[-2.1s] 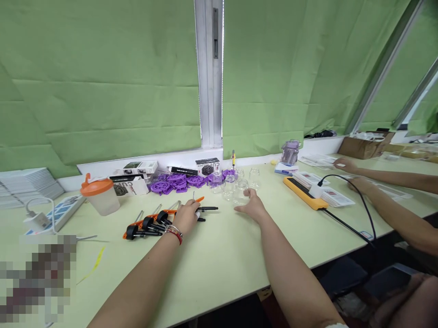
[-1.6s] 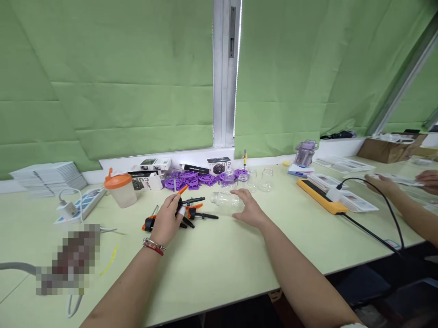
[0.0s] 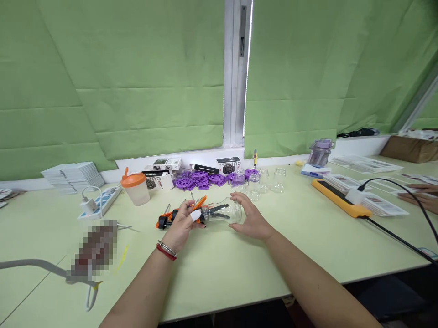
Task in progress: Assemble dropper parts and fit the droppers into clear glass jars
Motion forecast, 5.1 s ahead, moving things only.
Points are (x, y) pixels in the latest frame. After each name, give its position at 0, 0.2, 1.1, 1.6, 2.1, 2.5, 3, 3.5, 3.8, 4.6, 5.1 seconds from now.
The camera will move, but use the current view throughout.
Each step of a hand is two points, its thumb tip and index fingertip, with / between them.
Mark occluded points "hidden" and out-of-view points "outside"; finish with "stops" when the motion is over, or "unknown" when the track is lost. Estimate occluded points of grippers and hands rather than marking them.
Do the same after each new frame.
right hand: (232, 224)/(230, 199) (232, 225)/(230, 200) (232, 220)/(232, 197) (234, 223)/(231, 195) (234, 217)/(230, 196) (235, 212)/(229, 198) (233, 218)/(231, 196) (234, 216)/(230, 196) (233, 217)/(230, 195) (235, 215)/(231, 195) (234, 219)/(229, 196)

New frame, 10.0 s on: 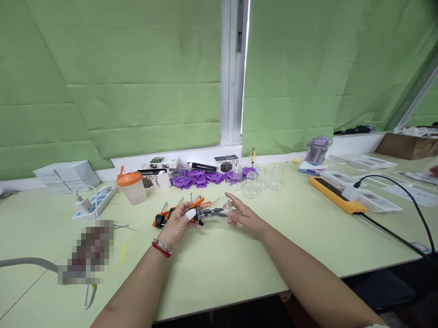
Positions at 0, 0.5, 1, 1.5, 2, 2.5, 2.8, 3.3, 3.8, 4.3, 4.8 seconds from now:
clear glass jar: (218, 211) (218, 211) (218, 212) (218, 212) (218, 212) (218, 213) (218, 213) (215, 212) (173, 191) stops
black and orange dropper: (202, 212) (202, 212) (202, 213) (203, 213) (203, 213) (203, 213) (203, 213) (198, 206) (168, 177) (170, 181) (171, 181)
left hand: (198, 210)/(196, 205) (197, 209)/(196, 205) (197, 210)/(196, 204) (197, 210)/(196, 204) (198, 211)/(196, 203) (198, 211)/(196, 203) (197, 209)/(194, 203) (214, 214)/(213, 205) (174, 185)/(170, 180) (174, 190)/(171, 185) (174, 191)/(169, 182)
right hand: (229, 213)/(226, 193) (229, 218)/(229, 191) (229, 213)/(226, 194) (228, 210)/(225, 196) (229, 206)/(225, 198) (229, 206)/(224, 199) (229, 205)/(224, 199) (229, 206)/(218, 202) (231, 204)/(223, 200) stops

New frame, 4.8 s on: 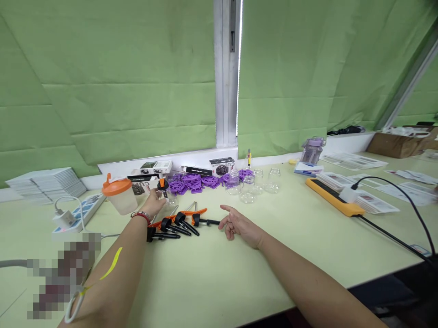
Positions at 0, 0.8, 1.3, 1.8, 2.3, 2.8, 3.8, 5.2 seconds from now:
clear glass jar: (247, 190) (248, 189) (247, 190) (241, 197) (232, 210) (218, 224) stops
black and orange dropper: (202, 220) (204, 221) (208, 219) (186, 213) (186, 216) (196, 225) (202, 229) (199, 228)
left hand: (167, 199)/(162, 189) (194, 229)/(202, 215) (195, 226)/(207, 213) (186, 223)/(182, 207) (186, 226)/(180, 208) (196, 235)/(194, 214) (197, 232)/(199, 218) (195, 232)/(196, 218)
right hand: (229, 212)/(221, 207) (242, 201)/(258, 190) (242, 201)/(255, 190) (237, 206)/(241, 189) (240, 206)/(242, 198) (230, 219)/(228, 207) (229, 216)/(226, 211) (229, 214)/(223, 216)

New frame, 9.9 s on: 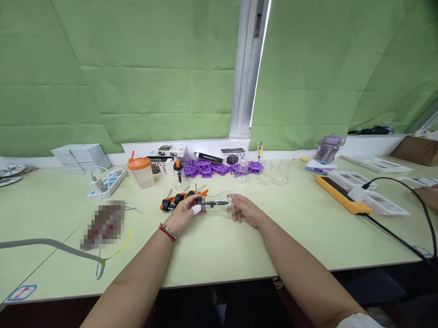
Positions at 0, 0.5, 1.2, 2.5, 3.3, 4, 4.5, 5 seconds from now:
clear glass jar: (220, 203) (220, 203) (220, 203) (220, 202) (213, 179) (199, 179) stops
black and orange dropper: (205, 203) (205, 203) (205, 203) (206, 199) (214, 168) (199, 169) stops
black and orange dropper: hidden hidden hidden hidden (194, 210) (200, 210) (205, 210) (207, 208)
left hand: (202, 206)/(204, 196) (203, 206)/(204, 195) (204, 205)/(204, 197) (203, 204)/(200, 186) (187, 209)/(197, 198) (191, 212)/(199, 201) (194, 213)/(203, 199) (200, 212)/(206, 203)
right hand: (231, 197)/(226, 197) (231, 199)/(226, 197) (230, 201)/(227, 193) (224, 214)/(224, 190) (211, 187)/(219, 176) (203, 186)/(211, 174) (233, 178)/(249, 169) (233, 183)/(244, 172)

